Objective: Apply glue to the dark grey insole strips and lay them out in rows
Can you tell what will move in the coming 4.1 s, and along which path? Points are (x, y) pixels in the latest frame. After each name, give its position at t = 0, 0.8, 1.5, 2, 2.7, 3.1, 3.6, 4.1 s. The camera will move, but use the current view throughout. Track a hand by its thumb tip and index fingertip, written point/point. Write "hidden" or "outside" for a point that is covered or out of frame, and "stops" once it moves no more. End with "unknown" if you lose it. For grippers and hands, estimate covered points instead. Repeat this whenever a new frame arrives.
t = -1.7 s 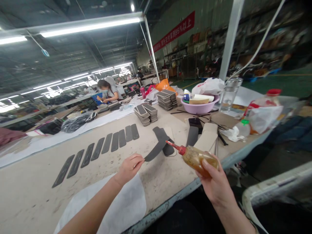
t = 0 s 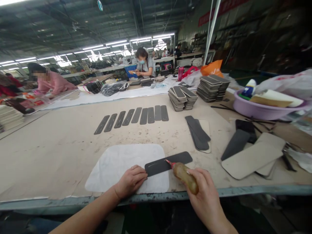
glue squeeze bottle with red nozzle: (185, 177) (189, 175) (165, 181) (180, 187) (187, 185) (186, 181) (186, 182) (211, 169)
right hand: (189, 181)/(188, 172) (190, 178)/(193, 169) (168, 185)/(168, 175) (182, 190)/(183, 181) (190, 191)/(189, 180) (189, 185)/(188, 176) (194, 187)/(190, 176) (213, 172)/(217, 164)

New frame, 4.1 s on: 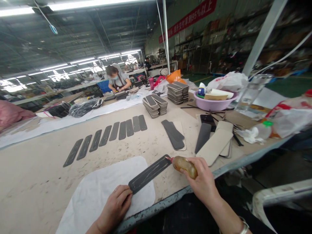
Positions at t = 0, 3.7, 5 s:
glue squeeze bottle with red nozzle: (184, 166) (210, 162) (217, 165)
dark grey insole strip: (150, 174) (55, 163) (55, 163)
dark grey insole strip: (173, 133) (173, 133) (156, 164)
left hand: (130, 195)/(133, 193) (111, 138)/(110, 136) (131, 181)/(137, 181)
right hand: (186, 168)/(187, 160) (214, 162)/(216, 155) (223, 166)/(222, 157)

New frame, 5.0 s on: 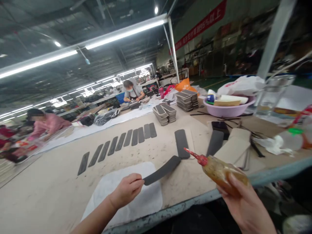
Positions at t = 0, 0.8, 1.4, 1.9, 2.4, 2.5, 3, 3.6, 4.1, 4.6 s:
glue squeeze bottle with red nozzle: (223, 174) (149, 198) (158, 194) (178, 179) (161, 193) (154, 197) (148, 202) (167, 197) (172, 195) (149, 204)
dark grey insole strip: (163, 171) (149, 182) stops
left hand: (140, 185)/(145, 185) (129, 205)/(134, 203) stops
right hand: (229, 176)/(230, 167) (151, 201)/(151, 191) (160, 197)/(161, 188) (178, 181)/(182, 172) (162, 195)/(163, 185) (157, 200)/(155, 190) (149, 205)/(149, 195) (168, 199)/(170, 190) (174, 198)/(173, 188) (151, 207)/(151, 196)

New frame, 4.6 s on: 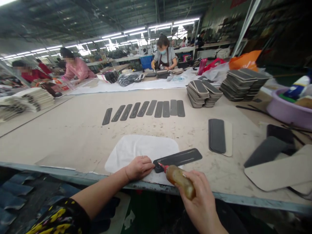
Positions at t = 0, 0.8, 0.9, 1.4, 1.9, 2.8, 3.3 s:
glue squeeze bottle with red nozzle: (180, 181) (209, 177) (212, 177) (230, 171) (230, 174) (233, 180) (231, 183)
dark grey insole strip: (177, 160) (177, 161) (176, 160) (175, 160) (175, 160) (173, 154) (176, 161)
right hand: (181, 184)/(184, 175) (214, 183)/(214, 173) (216, 184)/(216, 174) (231, 175)/(237, 168) (231, 176)/(236, 169) (234, 183)/(243, 177) (234, 185)/(240, 178)

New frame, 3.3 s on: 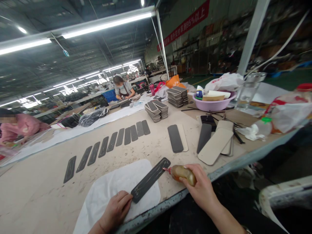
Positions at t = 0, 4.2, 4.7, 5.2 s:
glue squeeze bottle with red nozzle: (183, 174) hidden (236, 184) (238, 184)
dark grey insole strip: (151, 179) (54, 182) stops
left hand: (129, 199)/(134, 198) (181, 153)/(179, 151) (177, 150)/(177, 151) (176, 149)/(176, 151)

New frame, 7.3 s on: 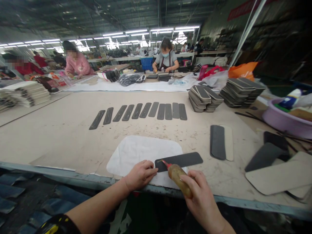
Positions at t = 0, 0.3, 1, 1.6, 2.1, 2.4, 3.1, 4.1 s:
glue squeeze bottle with red nozzle: (179, 180) (198, 177) (211, 181) (179, 186) (207, 189) (224, 186) (205, 190) (231, 173)
dark grey insole strip: (178, 161) (181, 162) (182, 162) (182, 162) (183, 162) (183, 163) (184, 163) (189, 163)
right hand: (189, 187)/(180, 179) (207, 186)/(200, 175) (212, 185)/(218, 178) (185, 191)/(181, 181) (210, 194)/(211, 184) (225, 189)/(231, 181) (210, 195)/(209, 184) (234, 176)/(237, 169)

